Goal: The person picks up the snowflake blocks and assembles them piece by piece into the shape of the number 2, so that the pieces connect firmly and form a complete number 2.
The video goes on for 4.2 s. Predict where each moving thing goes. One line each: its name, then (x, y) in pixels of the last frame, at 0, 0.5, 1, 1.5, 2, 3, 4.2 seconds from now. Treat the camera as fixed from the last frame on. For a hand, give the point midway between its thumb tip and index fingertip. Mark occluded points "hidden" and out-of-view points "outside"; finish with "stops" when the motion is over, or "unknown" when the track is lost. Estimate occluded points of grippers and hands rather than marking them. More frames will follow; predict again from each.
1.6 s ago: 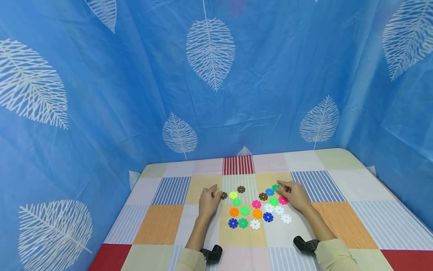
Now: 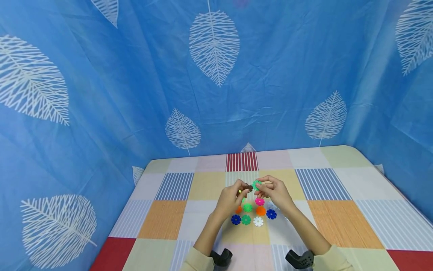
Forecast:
dark green snowflake block: (256, 184) (254, 187) (253, 186) (252, 192) (241, 190) (247, 193) (221, 189)
orange snowflake block: (260, 211) (260, 211) (260, 211) (260, 211) (261, 210) (255, 192) (226, 185)
left hand: (250, 190) (251, 192) (250, 191) (251, 193) (241, 191) (246, 192) (223, 184)
right hand: (258, 183) (256, 186) (257, 184) (256, 190) (262, 211) (256, 196) (246, 218)

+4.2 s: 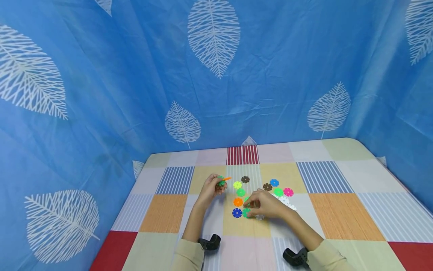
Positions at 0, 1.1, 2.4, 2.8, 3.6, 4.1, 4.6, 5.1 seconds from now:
dark green snowflake block: (222, 183) hidden (240, 196) (239, 197) (241, 198) (239, 197) stops
orange snowflake block: (227, 179) (246, 187) (244, 190) (242, 190) (243, 192) (240, 191) (241, 192) hidden
dark green snowflake block: (246, 212) (253, 185) (247, 184) (246, 184) (248, 187) (244, 185) stops
pink snowflake block: (261, 196) (261, 196) (260, 194) (259, 185) (254, 186) (250, 184) stops
brown snowflake block: (267, 187) (267, 187) (267, 187) (267, 187) (267, 187) (267, 187) (268, 186) (258, 183)
left hand: (223, 179) (242, 186) (246, 187) (246, 185) (248, 187) (246, 184) stops
right hand: (247, 212) (256, 184) (261, 194) (260, 187) (257, 189) (265, 182) (269, 187) (260, 181)

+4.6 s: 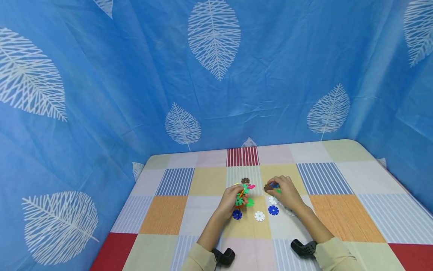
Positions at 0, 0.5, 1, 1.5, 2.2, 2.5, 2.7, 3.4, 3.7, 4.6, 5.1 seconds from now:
dark green snowflake block: (239, 200) (237, 200) (237, 199) (237, 199) (237, 199) (238, 199) (236, 202) (240, 212) (240, 212) (238, 215) (242, 214)
orange snowflake block: (242, 194) hidden hidden hidden hidden hidden (239, 208) stops
dark green snowflake block: (245, 188) (243, 187) (243, 187) (243, 187) (244, 188) (244, 189) (240, 190) (238, 197) (239, 196) (238, 199) (235, 199)
pink snowflake block: (251, 187) (250, 185) (249, 184) (249, 184) (250, 186) (250, 184) (245, 186) (242, 190) (241, 190) (242, 193) (239, 192)
brown snowflake block: (268, 187) (258, 184) (257, 184) (257, 184) (255, 184) (255, 182) (251, 181) (246, 184) (245, 183) (246, 187) hidden
light blue snowflake block: (275, 184) hidden hidden hidden hidden hidden hidden (275, 184) (262, 181) (252, 188) (245, 183)
right hand: (270, 188) (261, 183) (260, 183) (260, 182) (259, 183) (258, 182) (261, 178) (278, 184) (265, 181) (257, 191) (269, 190)

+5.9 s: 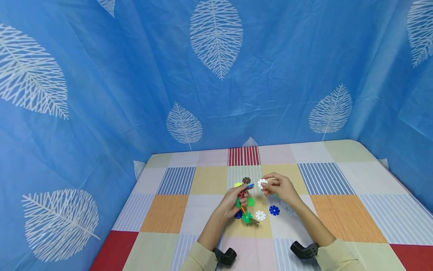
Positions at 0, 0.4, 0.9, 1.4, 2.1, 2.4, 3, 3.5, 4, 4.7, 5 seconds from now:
light blue snowflake block: (250, 186) (251, 187) (251, 188) (246, 188) (243, 187) (242, 187) (242, 187) (241, 188) hidden hidden hidden
white snowflake block: (262, 183) (260, 185) (258, 186) (254, 183) (248, 183) stops
pink snowflake block: (291, 194) (291, 194) (291, 194) (291, 194) (291, 194) (292, 193) (292, 193) (285, 187) (263, 184) (260, 185) (260, 186)
left hand: (252, 188) (253, 189) (252, 190) (250, 187) (243, 184) (243, 184) (242, 184) (243, 185) (248, 188) stops
right hand: (264, 182) (261, 184) (259, 185) (264, 180) (292, 196) (293, 195) (293, 193) (285, 187) (265, 186) (264, 188) (263, 189)

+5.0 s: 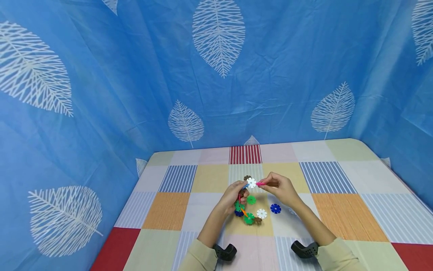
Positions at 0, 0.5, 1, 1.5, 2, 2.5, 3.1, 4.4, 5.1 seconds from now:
brown snowflake block: (258, 221) (259, 223) (256, 223) (238, 214) (240, 214) (254, 220) (259, 224) stops
dark green snowflake block: (249, 219) (251, 221) (248, 221) (230, 213) (232, 214) (246, 221) (250, 224) stops
orange snowflake block: (244, 213) (246, 215) (243, 215) (225, 207) (226, 210) (239, 216) (244, 219) stops
dark green snowflake block: (239, 207) (242, 209) (238, 208) (221, 201) (220, 205) (233, 212) (237, 214) stops
pink snowflake block: (239, 199) (239, 200) (238, 200) (221, 194) (218, 197) (231, 204) (236, 206) stops
light blue snowflake block: hidden hidden (244, 187) (224, 182) (222, 185) (232, 191) (239, 192) stops
white snowflake block: (251, 182) (252, 183) (250, 183) (229, 177) (226, 180) (237, 187) (243, 188) stops
pink snowflake block: (261, 184) (260, 184) (258, 183) (237, 178) (232, 179) (244, 184) (251, 187) stops
bright green snowflake block: hidden hidden hidden (243, 191) (242, 193) (256, 188) (262, 185) (260, 187) (258, 188)
left hand: (249, 185) (252, 186) (249, 185) (229, 179) (228, 181) (240, 184) (242, 182) (245, 188) (245, 190)
right hand: (265, 187) (264, 187) (261, 187) (251, 190) (244, 194) (258, 187) (264, 185) (262, 187) (260, 189)

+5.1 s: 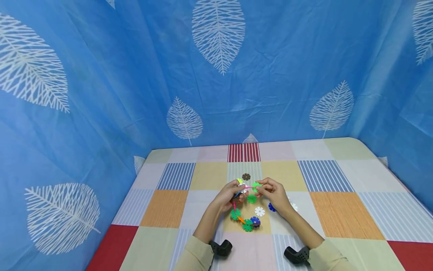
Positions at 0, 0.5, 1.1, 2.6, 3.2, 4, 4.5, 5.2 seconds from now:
brown snowflake block: (256, 224) (257, 224) (241, 217) (256, 218) (259, 216) (265, 219) stops
dark green snowflake block: (248, 225) (249, 225) (234, 219) (249, 221) (253, 220) (258, 223) stops
orange snowflake block: (241, 220) (242, 219) (226, 215) (242, 218) (245, 218) (250, 222) stops
dark green snowflake block: (235, 215) (236, 215) (220, 212) (235, 214) (238, 216) (243, 219) (244, 222) (244, 223)
pink snowflake block: (235, 206) (235, 206) (217, 203) (232, 206) (233, 209) (237, 213) (238, 215) (238, 216)
light blue snowflake block: (237, 193) (237, 193) (218, 190) (231, 193) (231, 197) (235, 200) stops
white snowflake block: (244, 189) (241, 187) (221, 187) (233, 188) (234, 191) (237, 193) stops
pink snowflake block: (248, 187) (248, 187) (226, 182) (238, 184) (237, 186) (241, 188) stops
bright green snowflake block: (256, 187) (255, 185) (233, 179) (244, 180) (243, 182) (247, 184) stops
yellow snowflake block: (239, 181) (239, 181) (239, 181) (274, 188) (276, 185) (255, 184) (255, 187) (253, 186)
brown snowflake block: (246, 177) (246, 177) (246, 177) (246, 177) (246, 177) (246, 177) (246, 177) (285, 186)
orange snowflake block: (239, 199) (239, 199) (239, 199) (279, 194) (281, 194) stops
bright green snowflake block: (252, 199) (252, 199) (251, 199) hidden (290, 205) stops
dark blue snowflake block: (255, 221) (255, 221) (255, 221) (279, 204) stops
left hand: (244, 188) (244, 182) (230, 180) (243, 182) (243, 184) (246, 186) stops
right hand: (259, 187) (258, 184) (245, 200) (274, 190) (277, 187) (256, 187) (256, 189) (287, 187)

